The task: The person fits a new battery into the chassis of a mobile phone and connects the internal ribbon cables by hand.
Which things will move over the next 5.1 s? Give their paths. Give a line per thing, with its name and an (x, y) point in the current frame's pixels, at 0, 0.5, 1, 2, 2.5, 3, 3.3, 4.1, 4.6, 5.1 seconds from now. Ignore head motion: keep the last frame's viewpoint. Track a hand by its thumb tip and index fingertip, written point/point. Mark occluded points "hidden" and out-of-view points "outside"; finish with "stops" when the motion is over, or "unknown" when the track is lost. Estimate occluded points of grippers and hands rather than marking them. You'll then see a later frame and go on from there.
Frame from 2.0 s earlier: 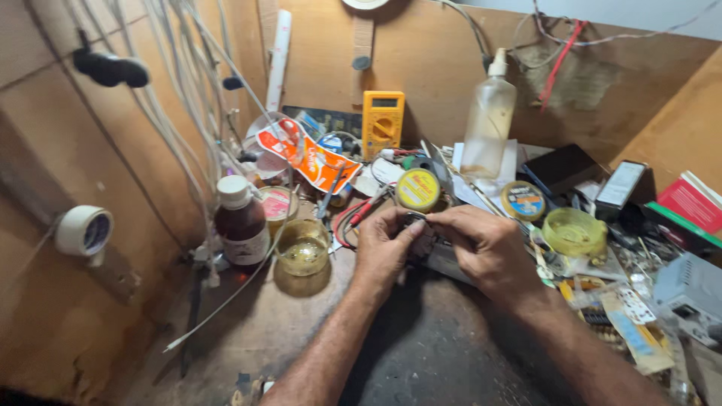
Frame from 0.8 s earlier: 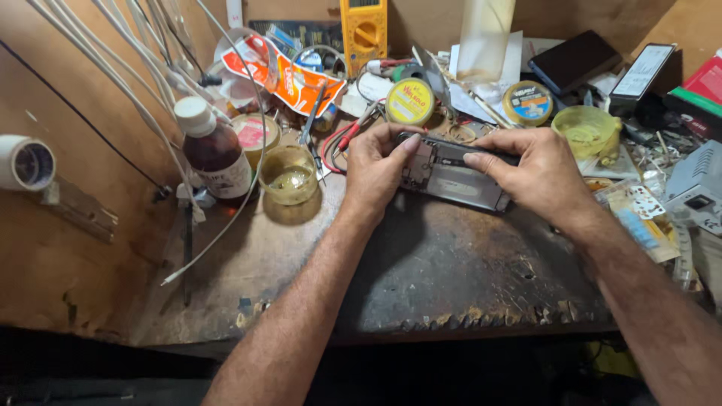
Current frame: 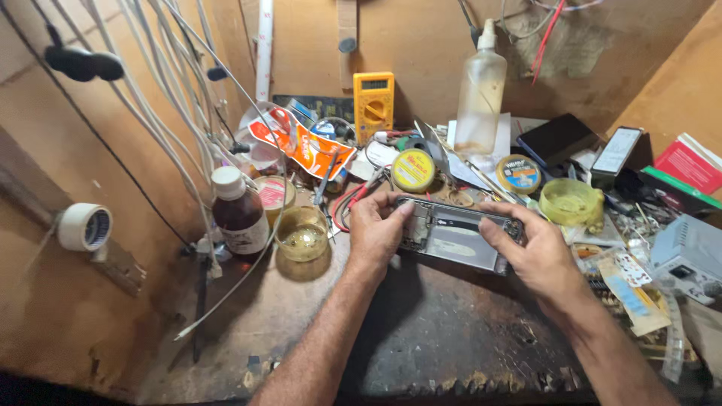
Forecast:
open mobile phone chassis: (456, 235) (452, 229) (450, 228) (423, 212) stops
left hand: (413, 203)/(413, 200) (420, 212)/(418, 194) (416, 212)/(414, 197) (431, 220)/(427, 204) (428, 221)/(428, 209) (429, 220)/(425, 199) stops
right hand: (481, 225)/(476, 208) (491, 231)/(485, 214) (502, 222)/(500, 213) (482, 247)/(487, 222) (474, 247)/(463, 237) (489, 228)/(489, 218) (474, 236)/(480, 233) (472, 234)/(478, 231) (469, 240)/(482, 236) (466, 241)/(476, 235)

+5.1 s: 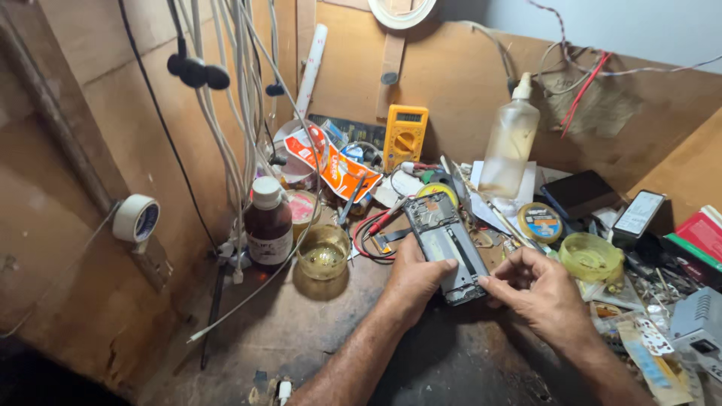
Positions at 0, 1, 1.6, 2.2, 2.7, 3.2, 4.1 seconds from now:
open mobile phone chassis: (447, 248) (451, 248) (446, 250) (454, 259) stops
left hand: (453, 260)/(450, 232) (448, 241)/(450, 228) (441, 238)/(443, 221) (447, 230)/(451, 233) (441, 229)/(448, 233) (403, 217)/(440, 220) (414, 213)/(453, 221)
right hand: (487, 282)/(496, 277) (476, 269)/(475, 264) (470, 273)/(470, 269) (659, 290)/(647, 271) (629, 321)/(623, 269) (620, 310)/(612, 258) (668, 276)/(679, 272)

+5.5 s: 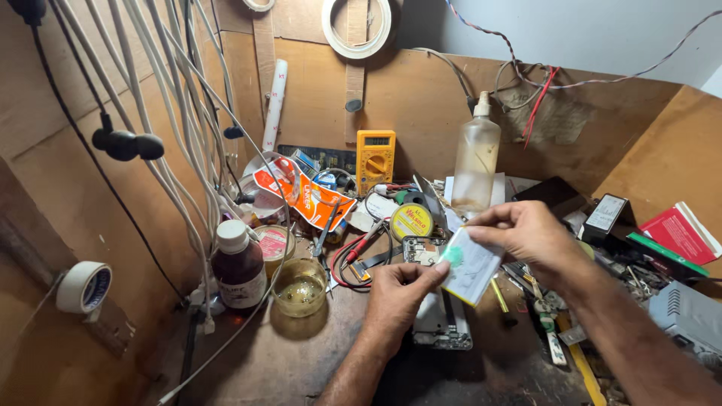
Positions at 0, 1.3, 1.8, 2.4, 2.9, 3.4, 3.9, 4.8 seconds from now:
open mobile phone chassis: (438, 304) (435, 283) (429, 294) (436, 292) (437, 290) (437, 290) (431, 291) (422, 278)
silver phone battery with green sticker: (468, 266) (478, 242) (457, 269) (438, 296) (438, 297) (438, 296) (432, 298) (426, 285)
left hand: (444, 266)/(443, 284) (425, 278)/(415, 234) (404, 258)/(417, 238) (414, 262)/(423, 238) (429, 272)/(425, 247) (403, 251)/(424, 251) (400, 256)/(419, 249) (388, 251)/(410, 238)
right hand: (473, 229)/(470, 228) (493, 240)/(496, 224) (477, 261)/(473, 236) (451, 286)/(451, 261) (449, 289)/(460, 271) (456, 284)/(456, 258) (427, 302)/(427, 262) (430, 297)/(452, 271)

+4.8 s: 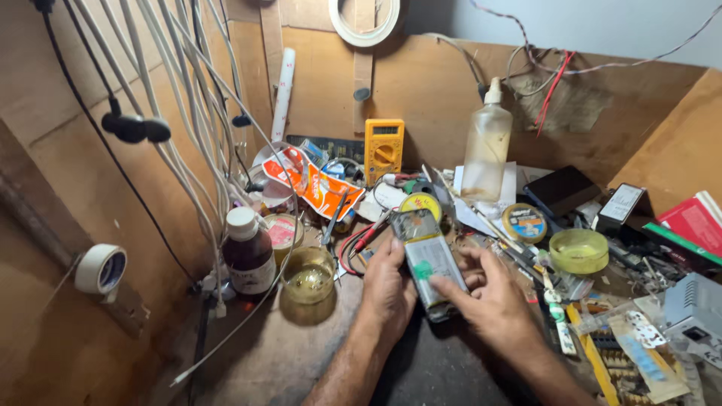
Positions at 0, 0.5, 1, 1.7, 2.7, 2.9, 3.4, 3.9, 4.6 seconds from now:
silver phone battery with green sticker: (433, 271) (434, 273) (431, 272) (457, 263) (435, 276) stops
left hand: (395, 237)/(417, 224) (395, 232)/(415, 222) (397, 234)/(411, 220) (396, 235)/(412, 224) (398, 235)/(413, 220) (395, 234)/(409, 220) (392, 237)/(408, 223) (429, 263)/(422, 239) (427, 259)/(425, 240)
right hand: (437, 282)/(460, 257) (424, 295)/(455, 259) (419, 289)/(455, 259) (475, 268)/(477, 262) (447, 276)/(453, 273) (447, 275)/(452, 274) (443, 275)/(454, 273) (441, 277)/(457, 277) (446, 297)/(449, 279)

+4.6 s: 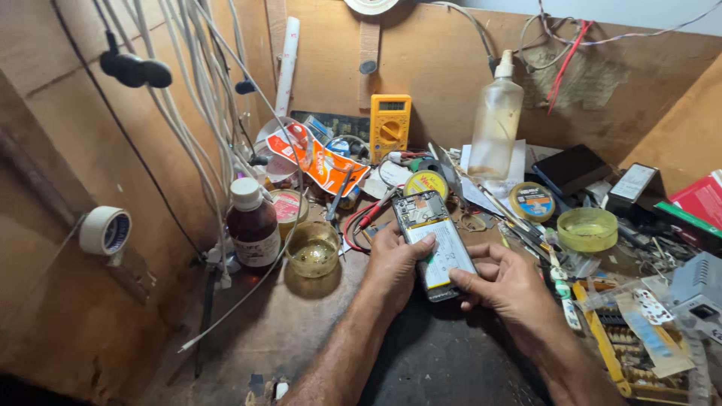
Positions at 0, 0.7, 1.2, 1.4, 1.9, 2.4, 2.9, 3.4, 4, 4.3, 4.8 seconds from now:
open mobile phone chassis: (435, 246) (435, 246) (441, 231) (443, 232) (444, 234) (443, 240) (448, 250) stops
silver phone battery with green sticker: (441, 254) (439, 253) (447, 237) (448, 238) (448, 241) (452, 248) (456, 257) (453, 260) stops
left hand: (434, 236)/(432, 218) (432, 237)/(433, 219) (451, 247)/(444, 225) (448, 248)/(440, 224) (447, 249)/(438, 223) (428, 234)/(420, 209) (434, 238)/(428, 215) (439, 237)/(428, 217) stops
right hand: (453, 274)/(455, 257) (450, 275)/(453, 265) (468, 255)/(464, 244) (467, 259)/(464, 245) (464, 262)/(463, 249) (476, 263)/(468, 246) (475, 243)/(472, 237) (450, 226)/(466, 212) (463, 212)/(468, 207) (458, 216)/(462, 209) (460, 222)/(464, 212)

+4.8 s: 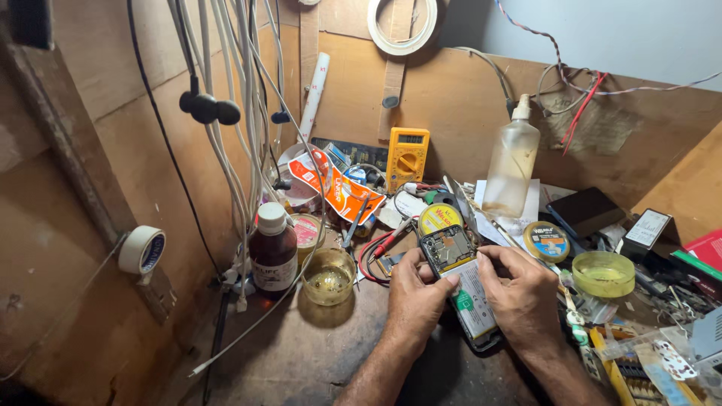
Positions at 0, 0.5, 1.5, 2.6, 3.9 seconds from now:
left hand: (457, 276)/(447, 255) (456, 277)/(447, 257) (456, 276)/(444, 257) (452, 278)/(436, 236) (448, 278)/(434, 237)
right hand: (479, 259)/(483, 249) (475, 269)/(476, 257) (478, 277)/(472, 258) (472, 252)/(468, 251) (467, 256)/(467, 260)

